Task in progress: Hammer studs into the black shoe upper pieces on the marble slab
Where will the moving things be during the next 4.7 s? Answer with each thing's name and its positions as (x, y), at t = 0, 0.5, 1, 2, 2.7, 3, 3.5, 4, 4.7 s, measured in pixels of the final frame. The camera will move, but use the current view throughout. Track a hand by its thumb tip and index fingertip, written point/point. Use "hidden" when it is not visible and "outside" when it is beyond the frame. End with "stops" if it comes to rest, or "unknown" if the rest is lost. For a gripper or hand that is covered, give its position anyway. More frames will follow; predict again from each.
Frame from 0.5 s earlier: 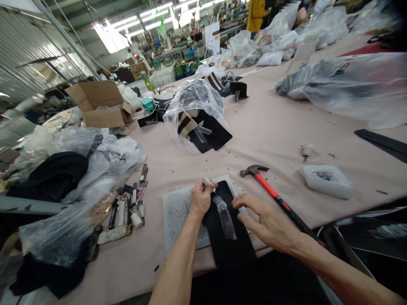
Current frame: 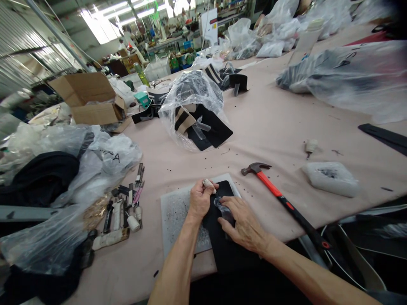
red and black claw hammer: (275, 190) (275, 190) (274, 192) (260, 192) (273, 190) stops
white-wrapped metal punch: (208, 184) (211, 184) (215, 190) (215, 192) (212, 188) (187, 185) (188, 190) (209, 179) (214, 180)
black upper piece with wrapped strap: (228, 227) (229, 228) (229, 230) (229, 230) (231, 229) (226, 227) (228, 218) (232, 222) (236, 221)
left hand: (214, 185)/(213, 184) (215, 186)/(216, 186) (216, 193)/(220, 192) (217, 192)/(220, 193) (217, 188)/(215, 188) (191, 182)/(191, 183) (193, 190)/(192, 190) (214, 179)/(212, 179) (217, 182)/(218, 181)
right hand: (222, 218)/(219, 205) (222, 219)/(219, 204) (275, 200)/(277, 201) (258, 200)/(269, 206) (225, 220)/(213, 218) (228, 208)/(218, 204) (223, 207)/(222, 197) (221, 209)/(221, 204) (230, 204)/(226, 197)

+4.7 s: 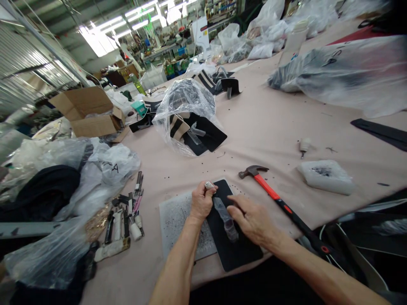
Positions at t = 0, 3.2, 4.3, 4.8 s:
white-wrapped metal punch: (209, 186) (163, 218) (165, 207) (167, 201)
black upper piece with wrapped strap: (210, 134) (210, 134) (215, 184) (218, 221)
left hand: (212, 188)/(214, 187) (172, 216)/(174, 219) unknown
right hand: (225, 210)/(222, 202) (204, 190)/(205, 185) unknown

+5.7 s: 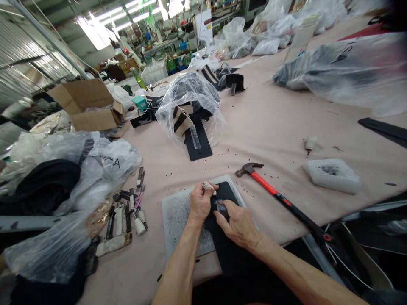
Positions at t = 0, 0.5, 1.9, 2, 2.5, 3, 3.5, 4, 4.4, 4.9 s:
red and black claw hammer: (270, 188) (270, 188) (262, 185) (262, 185) (272, 188) stops
white-wrapped metal punch: (208, 186) (210, 186) (214, 196) (215, 189) (214, 192) (174, 187) (199, 183) (207, 181) (209, 181) (213, 184)
black upper piece with wrapped strap: (229, 227) (230, 227) (231, 240) (231, 240) (233, 240) (223, 226) (228, 225) (232, 222) stops
left hand: (213, 187)/(214, 187) (214, 187)/(215, 187) (218, 194)/(220, 194) (217, 194)/(220, 194) (217, 193)/(219, 193) (180, 185)/(180, 186) (206, 183)/(206, 183) (212, 182)/(211, 182) (214, 182)/(214, 182) (216, 187)/(217, 185)

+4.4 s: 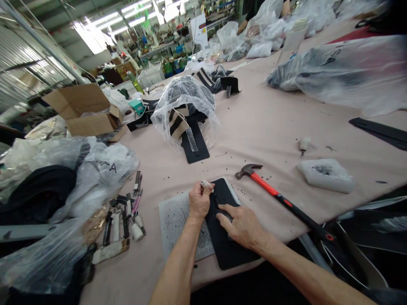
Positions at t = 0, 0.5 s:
right hand: (219, 216)/(216, 207) (271, 195)/(272, 193)

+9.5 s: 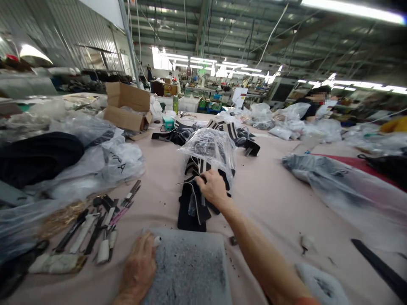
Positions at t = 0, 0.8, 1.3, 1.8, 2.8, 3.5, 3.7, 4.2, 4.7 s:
white-wrapped metal punch: (156, 241) (157, 240) (156, 243) (159, 240) (184, 233) (197, 236) (197, 236) (198, 236) (202, 238)
black upper piece with wrapped strap: (200, 202) (195, 207) (196, 207) (207, 295) (208, 294) (208, 304) (206, 304) outside (205, 304)
left hand: (151, 246)/(155, 238) (151, 246)/(155, 240) (152, 247)/(156, 241) (154, 244)/(157, 241) (193, 239)/(188, 231) (202, 241)/(199, 237) (204, 241)/(201, 238) (206, 243)/(203, 240) (207, 245)/(205, 241)
right hand: (196, 177)/(200, 177) (195, 190)/(194, 183) (193, 185)/(192, 177) (201, 262)/(203, 242) (208, 254)/(207, 247) (205, 269)/(205, 254) (207, 271)/(208, 256) (209, 275)/(207, 267) (209, 274)/(206, 282)

